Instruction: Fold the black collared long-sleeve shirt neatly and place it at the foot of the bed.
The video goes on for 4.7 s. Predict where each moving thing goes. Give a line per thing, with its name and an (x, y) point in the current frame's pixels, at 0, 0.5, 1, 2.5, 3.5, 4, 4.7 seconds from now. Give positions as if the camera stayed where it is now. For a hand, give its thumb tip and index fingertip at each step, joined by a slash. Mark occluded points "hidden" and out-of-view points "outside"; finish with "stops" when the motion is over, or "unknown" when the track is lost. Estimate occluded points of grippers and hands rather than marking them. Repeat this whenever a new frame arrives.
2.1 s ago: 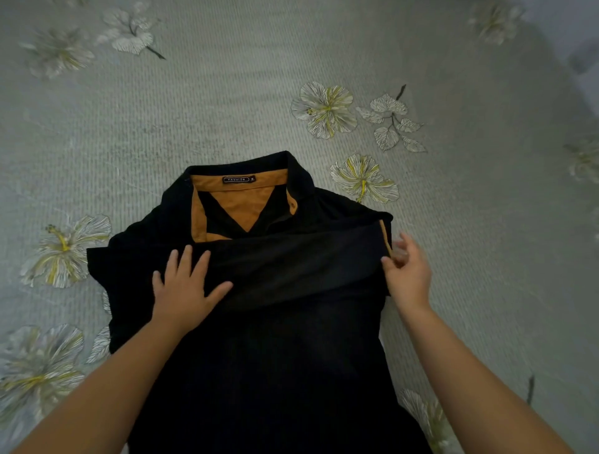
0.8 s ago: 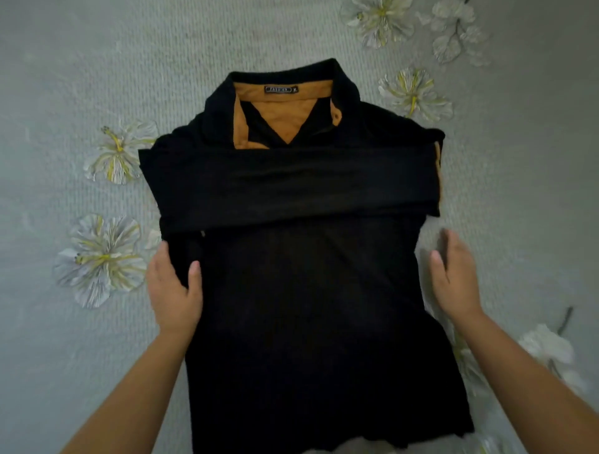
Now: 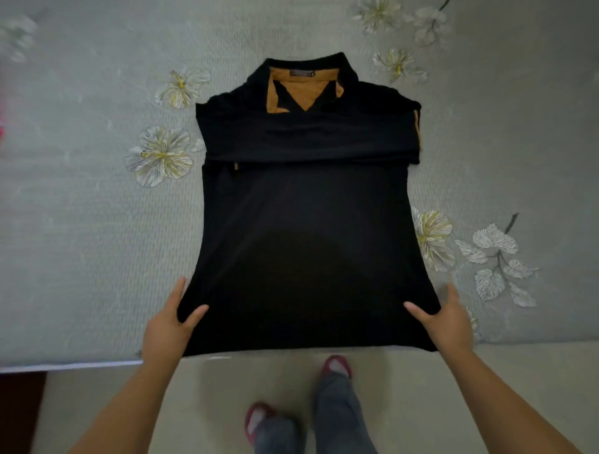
black collared long-sleeve shirt: (307, 215) (291, 263) (300, 171) (298, 169) (294, 237) (309, 229) (218, 218)
left hand: (206, 304)/(182, 276) (164, 330)/(150, 300) (164, 127)/(161, 131) (202, 190)/(184, 182) (342, 195)/(349, 169) (384, 193)/(393, 163) (208, 187)/(237, 159)
right hand: (402, 303)/(444, 284) (424, 334)/(456, 311) (432, 141)/(429, 139) (407, 183)/(427, 192) (380, 228)/(417, 230) (384, 229)/(409, 221) (208, 243)/(237, 223)

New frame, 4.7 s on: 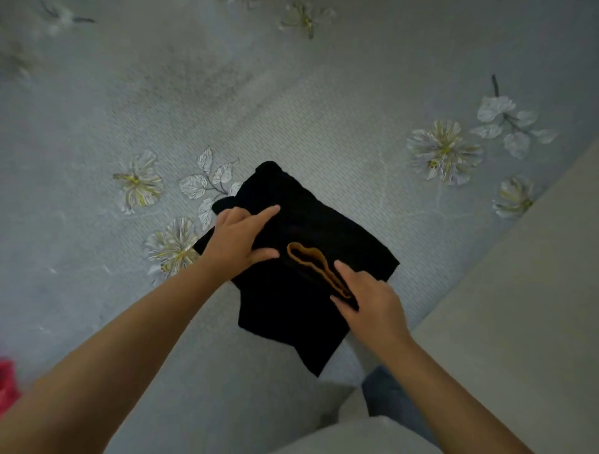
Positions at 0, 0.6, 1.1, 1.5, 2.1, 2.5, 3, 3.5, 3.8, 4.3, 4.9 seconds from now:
black collared long-sleeve shirt: (299, 267) (292, 268) (296, 269) (290, 271) (297, 281) (304, 288) (506, 270) outside hidden hidden outside
left hand: (281, 250)/(276, 206) (257, 277)/(238, 245) (266, 281)/(247, 249) (242, 312)/(224, 279) (267, 264)/(256, 209) (274, 269)/(266, 220) (448, 230)/(444, 164) outside unknown
right hand: (331, 293)/(333, 258) (338, 339)/(357, 324) (325, 327)/(322, 313) (293, 362)/(302, 344) (308, 308)/(353, 285) (326, 311)/(362, 272) (544, 289)/outside unknown

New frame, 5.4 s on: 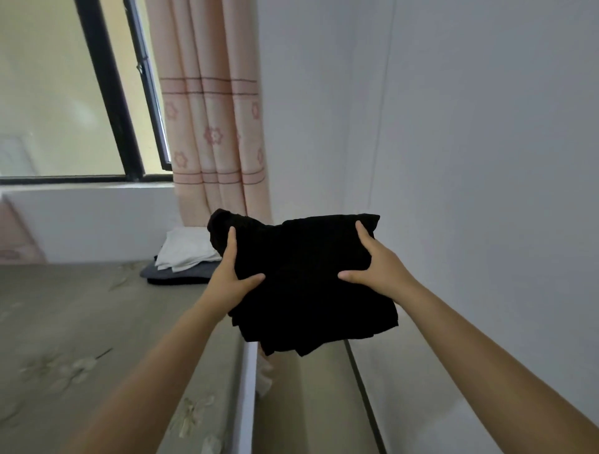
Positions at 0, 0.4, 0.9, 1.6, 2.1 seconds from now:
black collared long-sleeve shirt: (299, 281) (278, 224) (231, 215) (197, 218) (193, 232)
left hand: (265, 272)/(233, 222) (253, 220)/(227, 189) (210, 213)/(187, 194) (180, 216)/(164, 206) (197, 239)/(189, 239)
right hand: (336, 272)/(356, 218) (299, 214)/(307, 183) (243, 207)/(245, 188) (208, 216)/(213, 208) (208, 237)/(215, 233)

